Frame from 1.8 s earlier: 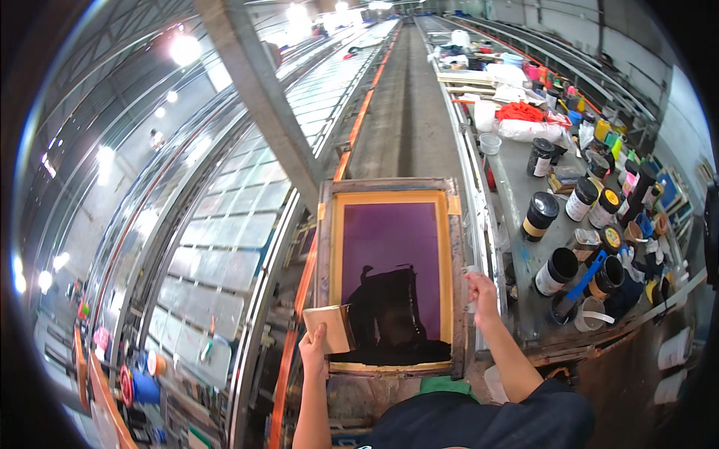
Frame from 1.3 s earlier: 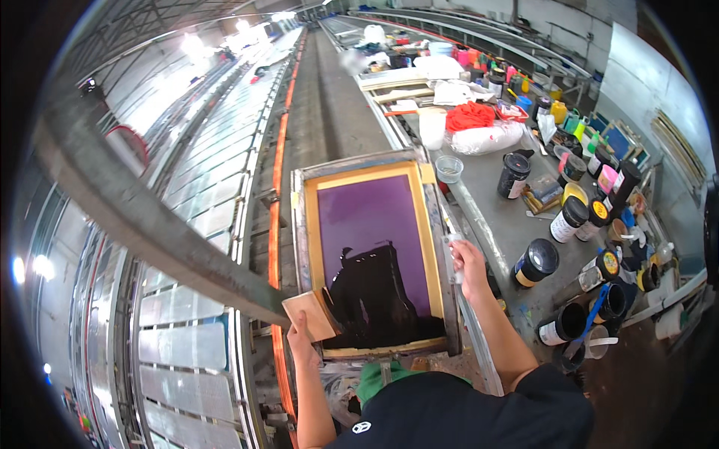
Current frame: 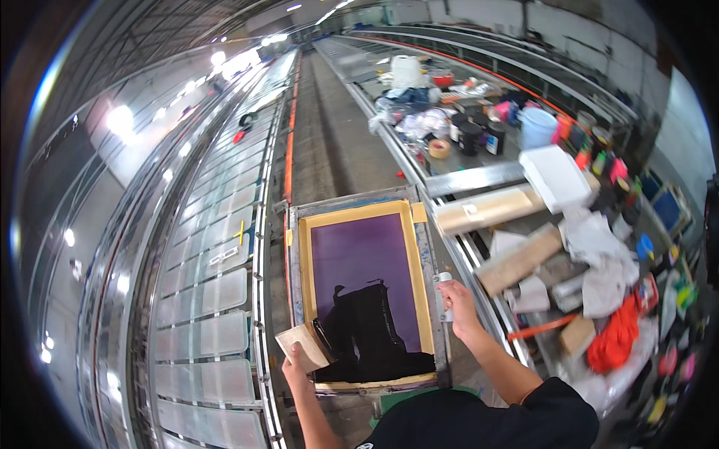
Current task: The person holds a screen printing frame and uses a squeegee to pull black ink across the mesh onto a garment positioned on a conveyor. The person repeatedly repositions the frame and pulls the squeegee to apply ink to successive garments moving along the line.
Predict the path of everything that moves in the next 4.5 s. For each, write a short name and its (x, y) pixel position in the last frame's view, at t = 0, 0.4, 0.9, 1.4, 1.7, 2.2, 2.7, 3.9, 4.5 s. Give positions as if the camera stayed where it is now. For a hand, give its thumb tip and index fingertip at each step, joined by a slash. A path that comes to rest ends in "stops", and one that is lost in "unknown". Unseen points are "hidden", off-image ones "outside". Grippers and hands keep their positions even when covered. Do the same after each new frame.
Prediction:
screen printing frame with purple mesh: (364, 292) (313, 216) (323, 137) (310, 116) (306, 102) (316, 85) (304, 79) (307, 66) (320, 56)
wooden squeegee: (303, 348) (279, 275) (287, 169) (286, 145) (284, 124) (294, 100) (287, 93) (293, 78) (305, 64)
left hand: (293, 345)/(299, 343) (270, 273)/(276, 276) (282, 165)/(286, 170) (281, 143)/(284, 147) (281, 121)/(283, 126) (291, 97)/(293, 101) (284, 91)/(286, 95) (290, 75)/(291, 80) (303, 61)/(303, 64)
right hand: (442, 285)/(439, 288) (363, 193)/(362, 199) (367, 128)/(367, 131) (339, 104)/(340, 105) (331, 92)/(332, 93) (337, 79)/(337, 80) (320, 73)/(320, 74) (319, 61)/(319, 62) (329, 55)/(331, 55)

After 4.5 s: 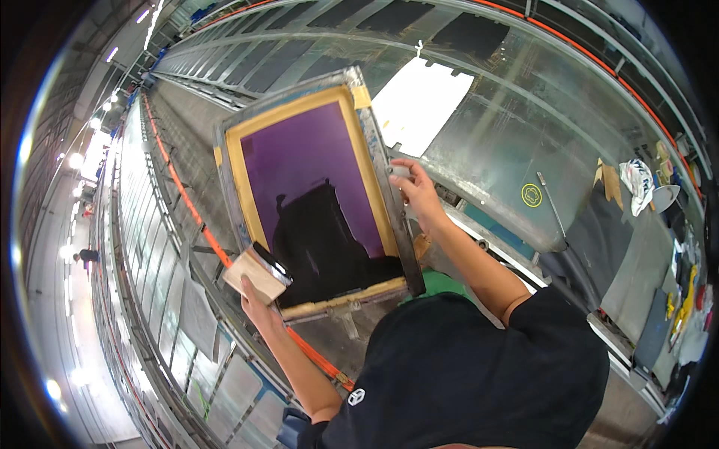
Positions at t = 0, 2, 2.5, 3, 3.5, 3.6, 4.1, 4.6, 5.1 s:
screen printing frame with purple mesh: (315, 196) (325, 83) (332, 95) (330, 92) (334, 91) (332, 91) (335, 94) (311, 80) (280, 77)
wooden squeegee: (258, 275) (286, 102) (309, 116) (333, 83) (312, 106) (324, 91) (308, 115) (291, 107) (257, 99)
left hand: (242, 278)/(248, 274) (286, 107)/(283, 103) (300, 116)/(312, 116) (324, 84)/(332, 81) (305, 106)/(314, 102) (316, 93)/(324, 89) (303, 116)/(311, 111) (283, 113)/(292, 103) (252, 103)/(259, 95)
right hand: (392, 178)/(392, 166) (365, 89)/(373, 88) (369, 95)/(378, 94) (367, 97)/(375, 95) (368, 98)/(376, 97) (367, 97)/(375, 96) (375, 97)/(379, 97) (356, 76)/(359, 77) (304, 74)/(307, 74)

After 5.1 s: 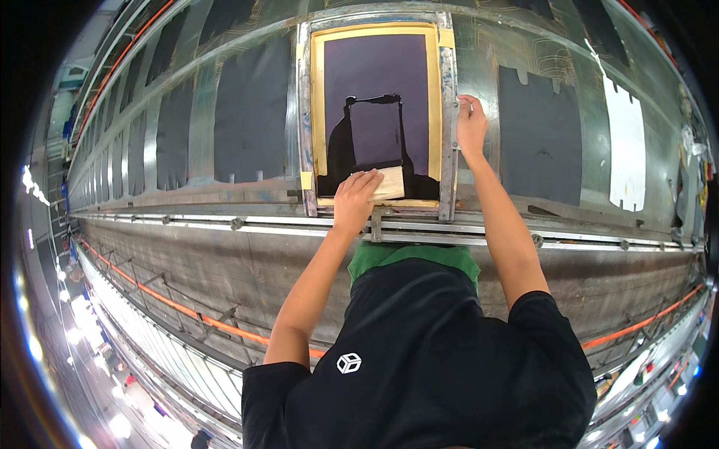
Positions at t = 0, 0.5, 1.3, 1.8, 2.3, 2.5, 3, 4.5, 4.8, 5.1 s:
screen printing frame with purple mesh: (376, 112) (375, 120) (374, 115) (375, 118) (278, 120) (253, 122) (264, 127) (235, 128) (184, 145) (181, 147)
wooden squeegee: (379, 183) (370, 181) (371, 134) (375, 170) (284, 177) (257, 180) (252, 171) (238, 184) (190, 189) (179, 193)
left hand: (369, 194)/(380, 174) (359, 187)/(371, 173) (357, 142)/(369, 130) (364, 175)/(377, 164) (280, 190)/(284, 173) (254, 192)/(257, 175) (246, 177)/(252, 167) (233, 193)/(235, 179) (188, 198)/(187, 185) (178, 204)/(177, 190)
right hand: (465, 102)/(461, 99) (459, 104)/(456, 102) (458, 104)/(456, 103) (458, 101)/(457, 100) (359, 93)/(359, 91) (324, 101)/(325, 99) (323, 107)/(326, 102) (295, 94)/(298, 93) (225, 119)/(227, 117) (209, 127)/(211, 126)

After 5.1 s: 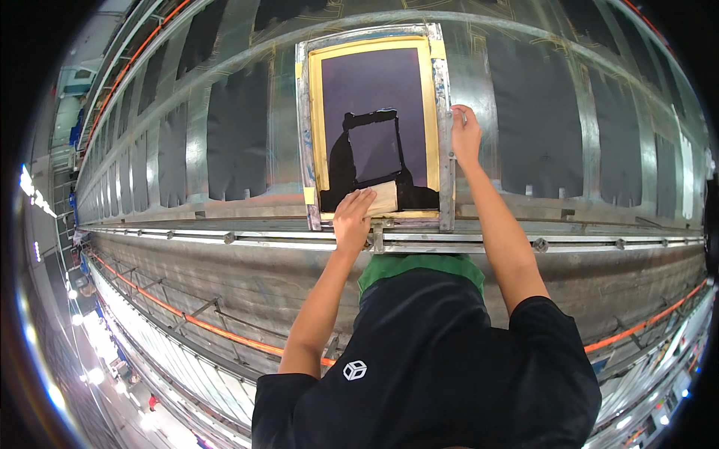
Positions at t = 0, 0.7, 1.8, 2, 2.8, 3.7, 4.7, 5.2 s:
screen printing frame with purple mesh: (373, 126) (375, 126) (361, 125) (293, 133) (254, 146) (254, 145) (181, 164) (188, 165)
wooden squeegee: (374, 198) (375, 137) (368, 191) (301, 189) (244, 197) (242, 147) (188, 202) (183, 213)
left hand: (365, 214)/(374, 193) (363, 149)/(375, 134) (354, 203)/(363, 184) (296, 202)/(299, 186) (238, 203)/(241, 192) (235, 154)/(241, 144) (187, 210)/(186, 199) (182, 218)/(182, 209)
right hand: (457, 110)/(453, 109) (456, 114)/(455, 112) (449, 95)/(446, 94) (374, 100)/(374, 99) (303, 123)/(307, 122) (304, 122)/(308, 120) (212, 140)/(215, 138) (208, 145)/(213, 144)

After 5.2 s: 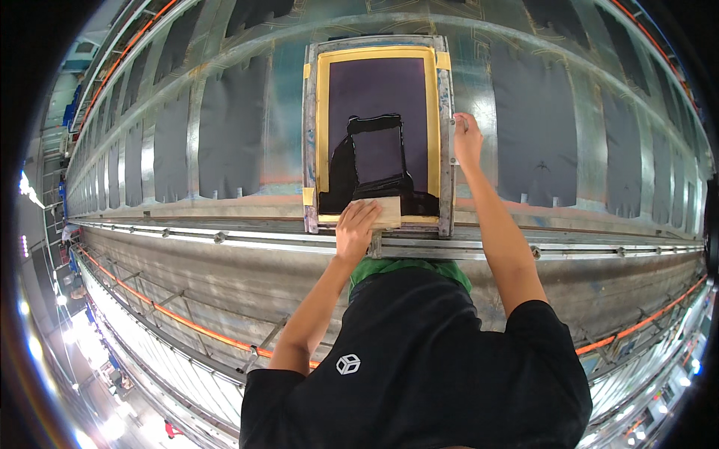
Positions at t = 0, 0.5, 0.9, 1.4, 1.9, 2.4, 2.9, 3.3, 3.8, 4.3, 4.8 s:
screen printing frame with purple mesh: (377, 132) (377, 131) (377, 130) (377, 130) (260, 140) (243, 145) (246, 145) (246, 147) (246, 145) (190, 158) (187, 159)
wooden squeegee: (376, 211) (378, 147) (374, 138) (379, 190) (268, 195) (236, 209) (232, 150) (232, 177) (237, 190) (195, 201) (177, 214)
left hand: (367, 219)/(377, 204) (366, 155)/(377, 143) (362, 149)/(373, 137) (368, 199)/(381, 186) (264, 207)/(267, 191) (233, 218)/(235, 205) (225, 160)/(231, 149) (226, 182)/(231, 171) (232, 196)/(237, 187) (195, 209)/(193, 198) (177, 218)/(177, 209)
right hand: (459, 117)/(456, 116) (457, 120)/(456, 118) (458, 118)/(456, 117) (460, 112)/(457, 110) (334, 109)/(336, 108) (294, 120)/(298, 119) (299, 124)/(303, 121) (298, 123)/(301, 120) (298, 118)/(302, 119) (231, 126)/(235, 125) (211, 138)/(217, 136)

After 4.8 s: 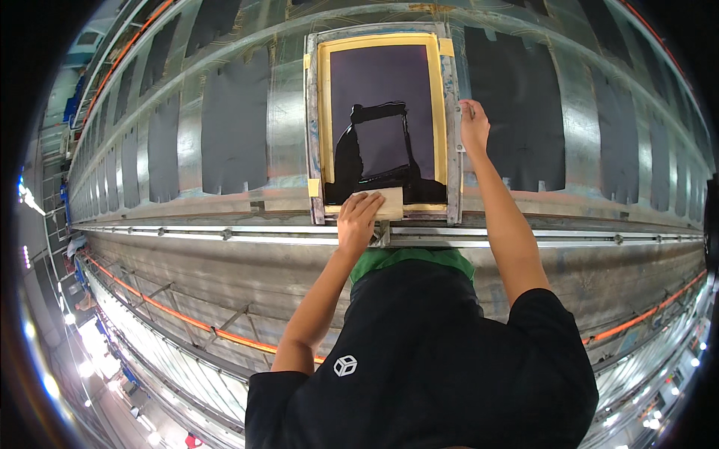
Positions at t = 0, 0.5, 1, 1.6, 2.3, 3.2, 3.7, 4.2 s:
screen printing frame with purple mesh: (383, 120) (381, 121) (383, 119) (359, 121) (242, 139) (248, 140) (249, 139) (192, 153)
wooden squeegee: (379, 203) (380, 131) (379, 121) (363, 186) (239, 199) (238, 183) (240, 175) (199, 197)
left hand: (373, 210)/(382, 195) (369, 141)/(380, 128) (367, 131)/(378, 119) (353, 193)/(358, 180) (236, 211)/(237, 195) (232, 188)/(237, 179) (233, 180)/(239, 171) (197, 207)/(196, 194)
right hand: (465, 102)/(463, 102) (463, 107)/(460, 106) (462, 105)/(460, 103) (446, 89)/(444, 90) (294, 112)/(298, 111) (300, 114)/(304, 113) (303, 112)/(306, 112) (233, 119)/(238, 117)

